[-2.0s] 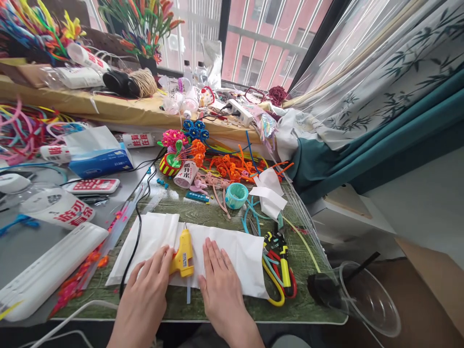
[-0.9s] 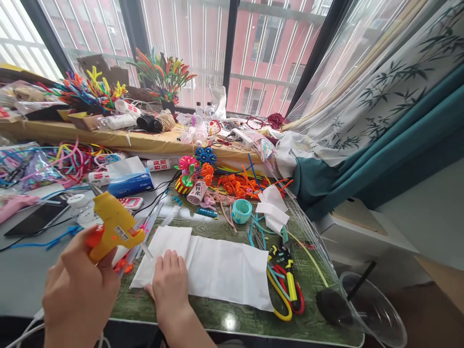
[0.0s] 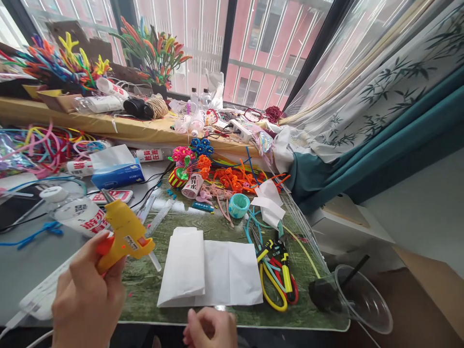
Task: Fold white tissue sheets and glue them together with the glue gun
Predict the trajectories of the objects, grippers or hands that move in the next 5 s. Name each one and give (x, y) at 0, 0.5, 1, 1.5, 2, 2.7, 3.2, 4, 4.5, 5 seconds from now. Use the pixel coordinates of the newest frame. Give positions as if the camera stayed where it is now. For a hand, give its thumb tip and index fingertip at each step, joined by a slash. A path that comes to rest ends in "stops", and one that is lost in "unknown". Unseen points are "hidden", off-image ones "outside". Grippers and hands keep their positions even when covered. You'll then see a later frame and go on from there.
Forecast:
yellow glue gun: (125, 233) (134, 234) (131, 233) (168, 237) (176, 238) (169, 239) stops
long white tissue strip: (205, 271) (198, 266) (187, 263) (182, 256) (171, 259) stops
white tissue sheet: (269, 208) (269, 208) (269, 208) (269, 208) (269, 208) (281, 214) (266, 236) (242, 275) (240, 265) (242, 263)
left hand: (114, 258)/(97, 232) (125, 256)/(113, 234) (123, 252)/(109, 232) (159, 250)/(156, 237) (168, 249)/(164, 239) (159, 252)/(156, 241) (206, 266)/(210, 245) (221, 261)/(208, 276) (215, 253)/(215, 267) (215, 253)/(213, 266)
right hand: (186, 303)/(182, 334) (184, 292)/(188, 262) (147, 292)/(160, 258) (157, 285)/(166, 253) (266, 225)/(265, 215) (282, 202)/(282, 213) unknown

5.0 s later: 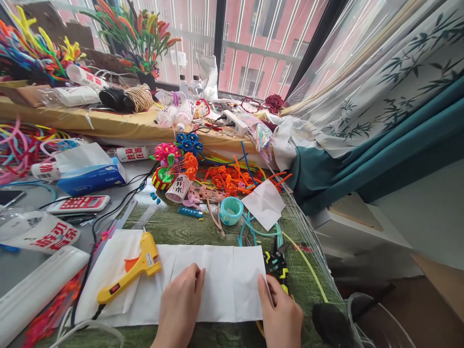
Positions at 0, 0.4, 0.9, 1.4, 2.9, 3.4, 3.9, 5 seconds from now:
yellow glue gun: (147, 257) (147, 257) (148, 255) (151, 253) hidden (173, 267) (184, 265) (181, 259)
left hand: (200, 271)/(196, 289) (200, 273)/(199, 289) (134, 282)/(136, 265) (132, 280)/(135, 257) unknown
right hand: (260, 278)/(257, 282) (263, 278)/(265, 277) (204, 313)/(201, 301) (206, 274)/(206, 282) (217, 269)/(215, 277) (215, 272)/(213, 282) (220, 273)/(218, 282) (212, 276)/(217, 283)

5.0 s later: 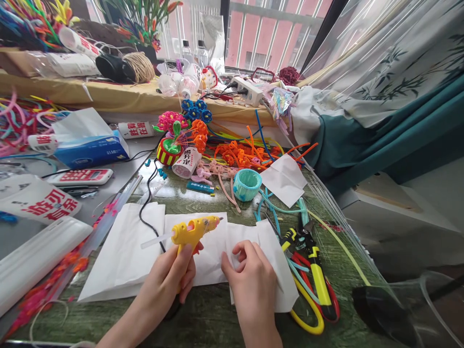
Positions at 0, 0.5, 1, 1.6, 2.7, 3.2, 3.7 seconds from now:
yellow glue gun: (191, 233) (163, 239) (154, 179) (191, 234) (205, 233) (205, 238) (201, 253)
left hand: (192, 244)/(196, 256) (165, 257)/(158, 303) (162, 202)/(182, 212) (195, 248)/(185, 284) (214, 243)/(204, 270) (209, 249)/(199, 275) (205, 273)/(193, 299)
right hand: (227, 253)/(233, 260) (229, 251)/(228, 266) (226, 258)/(225, 273) (236, 248)/(235, 263) stops

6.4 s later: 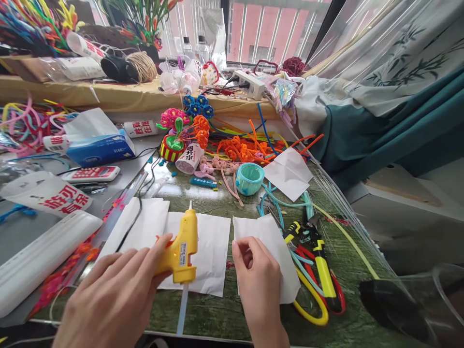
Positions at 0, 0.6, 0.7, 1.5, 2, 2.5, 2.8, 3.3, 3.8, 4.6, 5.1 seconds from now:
yellow glue gun: hidden (187, 238) (187, 238) (186, 238) (187, 238) (187, 238) (187, 238) (186, 239) (187, 238) (157, 235) outside
long white tissue strip: (156, 237) (156, 237) (156, 237) (156, 237) (156, 237) (156, 237) (156, 237) (156, 237) (156, 237) (156, 237) (184, 254)
white tissue sheet: (266, 254) (263, 258) (262, 258) (257, 248) (257, 250) (260, 251) (258, 250) (256, 250) (255, 254) (252, 261) (252, 261)
right hand: (238, 243)/(236, 257) (230, 245)/(228, 258) (230, 244)/(229, 257) (228, 246)/(231, 256) (254, 268)/(232, 239) (256, 273)/(230, 240) (233, 245)/(225, 219) (229, 247)/(222, 221) (225, 263)/(220, 230) (215, 275)/(214, 236) (97, 286)/(123, 247)

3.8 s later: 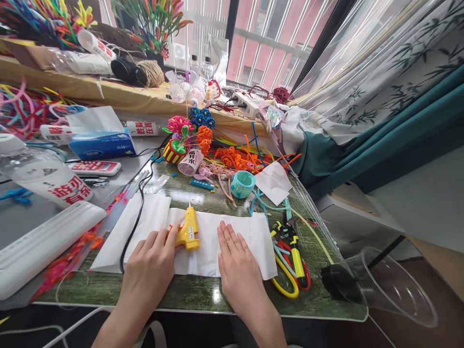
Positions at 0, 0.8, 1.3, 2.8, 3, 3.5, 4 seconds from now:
yellow glue gun: (188, 230) (172, 222) (69, 174) (156, 226) (155, 225) (163, 215) (169, 210)
long white tissue strip: (167, 224) (167, 224) (186, 243) (199, 253) (191, 250) (156, 248) (156, 229)
white tissue sheet: (246, 244) (245, 248) (244, 250) (222, 258) (214, 257) (192, 236) (193, 249)
left hand: (175, 241)/(178, 224) (159, 237)/(158, 216) (41, 208)/(16, 165) (137, 242)/(136, 218) (139, 244)/(137, 220) (149, 232)/(150, 211) (156, 224)/(155, 209)
right hand: (221, 252)/(217, 224) (213, 260)/(214, 228) (101, 272)/(128, 236) (155, 277)/(162, 248) (153, 276)/(163, 244) (177, 254)/(177, 232) (262, 189)/(266, 183)

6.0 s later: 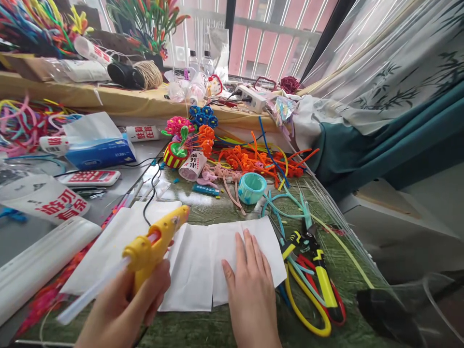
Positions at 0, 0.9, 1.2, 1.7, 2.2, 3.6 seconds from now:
yellow glue gun: hidden (193, 243) (195, 242) (193, 249) (186, 256) (190, 244)
right hand: (226, 259)/(236, 236) (235, 271)/(217, 245) stops

